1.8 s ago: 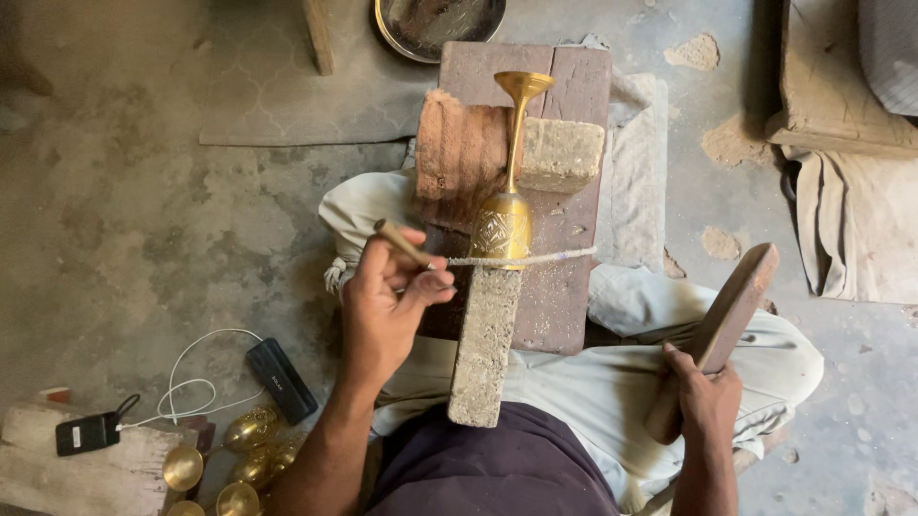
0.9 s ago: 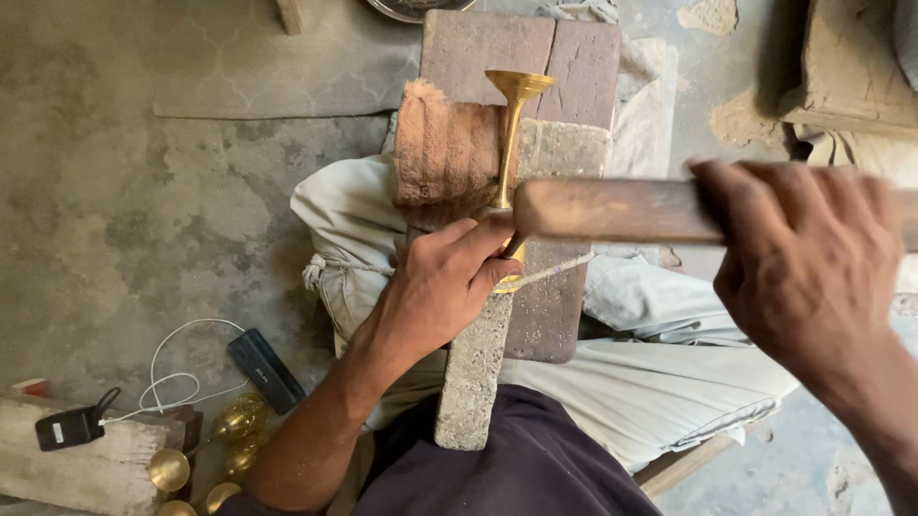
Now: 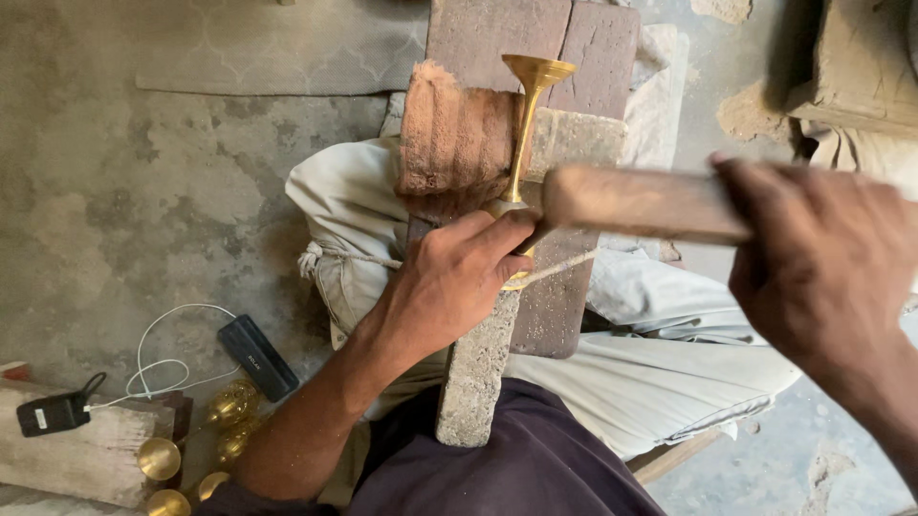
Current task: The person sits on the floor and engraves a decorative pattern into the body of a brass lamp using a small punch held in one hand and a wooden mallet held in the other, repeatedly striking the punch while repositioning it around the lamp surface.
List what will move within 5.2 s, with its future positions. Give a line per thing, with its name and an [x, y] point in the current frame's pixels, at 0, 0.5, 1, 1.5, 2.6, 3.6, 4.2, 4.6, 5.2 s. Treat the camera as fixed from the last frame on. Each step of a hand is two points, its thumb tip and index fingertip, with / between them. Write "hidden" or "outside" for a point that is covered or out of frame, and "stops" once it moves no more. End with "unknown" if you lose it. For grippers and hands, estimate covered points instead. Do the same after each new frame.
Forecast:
small engraving punch: [531, 238] [533, 238] [544, 231] [487, 221] [500, 226] hidden hidden hidden hidden
flat wooden mallet: [710, 208] [707, 209] [694, 206] [748, 151] [686, 173] [641, 202] [643, 203] [633, 208] [636, 200]
left hand: [530, 267]/[532, 221] [531, 267]/[532, 223] [530, 264]/[538, 219] [511, 252]/[489, 229] [513, 256]/[497, 221] [521, 258]/[497, 245] [517, 260]/[494, 256] [523, 261]/[502, 250] [517, 261]/[490, 257]
right hand: [752, 236]/[768, 162] [742, 225]/[762, 157] [737, 231]/[746, 151] [784, 215]/[804, 133] [741, 216]/[722, 155] [729, 206]/[681, 138] [742, 223]/[679, 133] [743, 220]/[703, 154] [746, 217]/[683, 136]

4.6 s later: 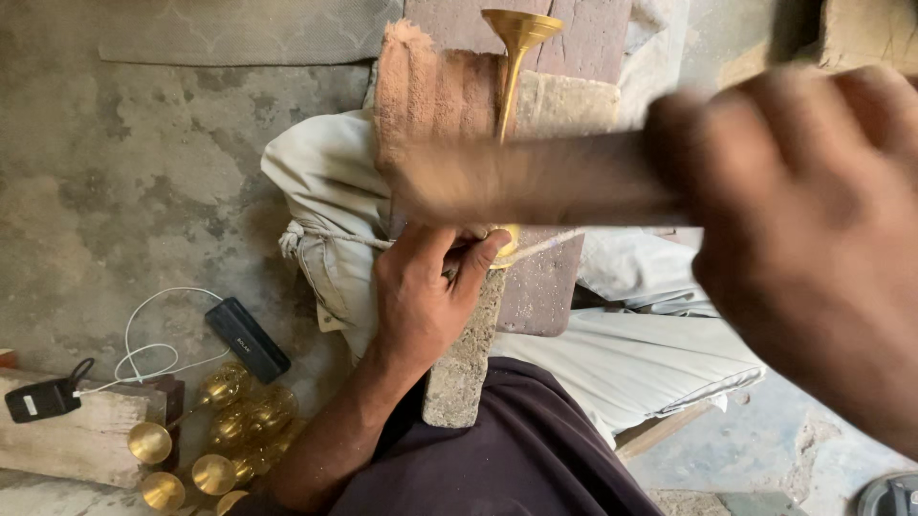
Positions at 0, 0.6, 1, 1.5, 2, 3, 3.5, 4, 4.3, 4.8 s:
small engraving punch: hidden hidden hidden hidden [458, 213] hidden hidden hidden [272, 186] [452, 188]
flat wooden mallet: [617, 179] [619, 170] [604, 148] [627, 178] [712, 224] [713, 388] [724, 345] [710, 344] [703, 361] [729, 329]
left hand: [503, 238]/[482, 227] [498, 239]/[470, 235] [501, 238]/[478, 223] [504, 238]/[481, 214] [496, 225]/[474, 214] [495, 172]/[471, 122] unknown
right hand: [735, 190]/[693, 117] [739, 186]/[670, 96] [701, 151]/[689, 58] [743, 184]/[706, 83] [806, 242]/[777, 169] [681, 390]/[727, 369] [693, 360]/[724, 347] [676, 349]/[722, 336] [675, 348]/[711, 348] [683, 330]/[719, 320]

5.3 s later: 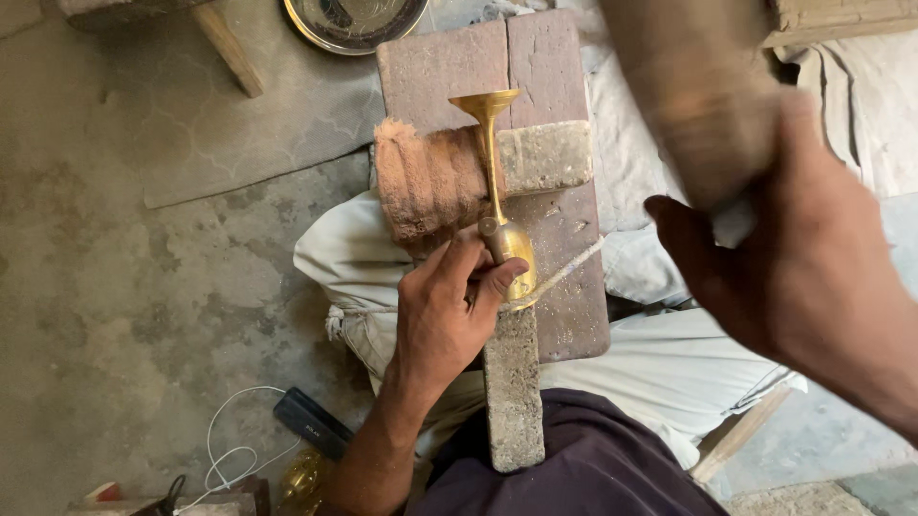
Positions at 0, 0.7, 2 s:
small engraving punch: [495, 245] [497, 252] [541, 250]
flat wooden mallet: [696, 93] [642, 200] [693, 203]
left hand: [525, 267]/[499, 239] [522, 266]/[496, 249] [559, 267]/[546, 229]
right hand: [683, 203]/[712, 111] [722, 197]/[698, 131] [756, 220]/[748, 159]

